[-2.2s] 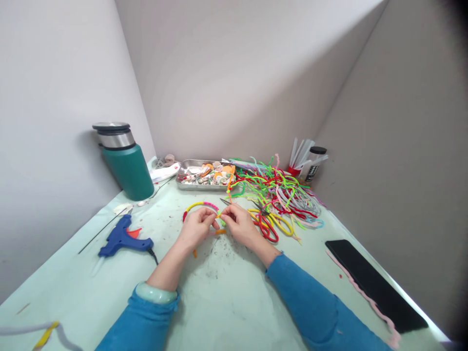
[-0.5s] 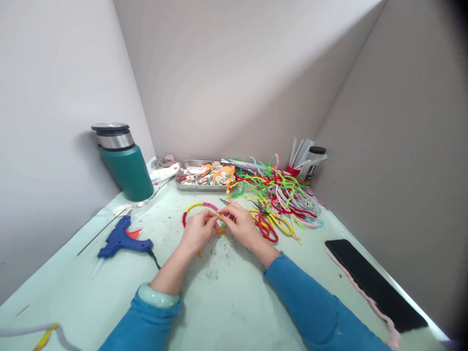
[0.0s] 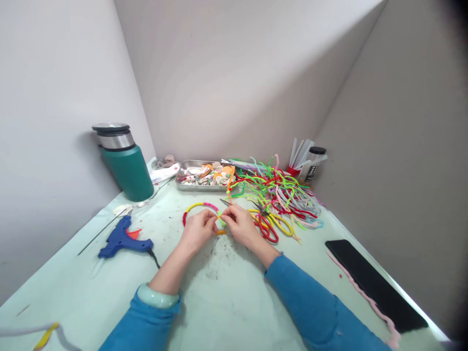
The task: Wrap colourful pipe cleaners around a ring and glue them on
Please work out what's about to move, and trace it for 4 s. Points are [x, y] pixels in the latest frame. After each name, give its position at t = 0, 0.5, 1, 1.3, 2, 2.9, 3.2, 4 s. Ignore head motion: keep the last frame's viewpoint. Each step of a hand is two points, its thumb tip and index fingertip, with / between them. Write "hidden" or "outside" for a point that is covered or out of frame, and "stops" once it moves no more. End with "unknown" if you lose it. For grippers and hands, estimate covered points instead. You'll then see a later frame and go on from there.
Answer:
right hand: [223, 217]/[224, 220] [224, 211]/[221, 210] [222, 220]/[223, 222] [221, 213]/[223, 216] [221, 210]/[221, 215] [221, 215]/[223, 218] [220, 214]/[222, 217] [219, 214]/[219, 216]

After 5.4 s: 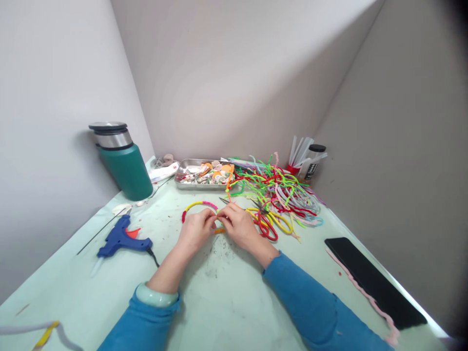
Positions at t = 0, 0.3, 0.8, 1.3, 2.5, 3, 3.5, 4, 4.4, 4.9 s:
right hand: [222, 217]/[218, 219] [223, 217]/[222, 219] [219, 214]/[217, 216] [222, 216]/[221, 219] [220, 210]/[217, 213] [222, 215]/[222, 218] [221, 211]/[222, 214] [220, 212]/[221, 215] [220, 211]/[220, 214] [224, 209]/[218, 207]

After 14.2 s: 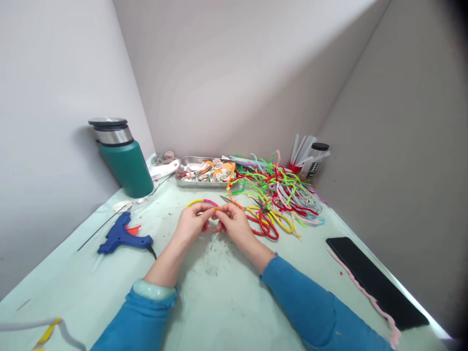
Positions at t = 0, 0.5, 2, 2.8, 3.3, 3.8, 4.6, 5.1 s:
orange pipe cleaner: [217, 210] [216, 211] [218, 212] [221, 226] [216, 212] stops
left hand: [218, 210]/[215, 211] [218, 210]/[216, 215] [220, 213]/[218, 215] [225, 223]/[219, 227] [216, 212]/[215, 212] stops
right hand: [216, 212]/[218, 213] [219, 209]/[219, 210] [221, 213]/[220, 214] [222, 225]/[225, 227] [219, 214]/[218, 212] stops

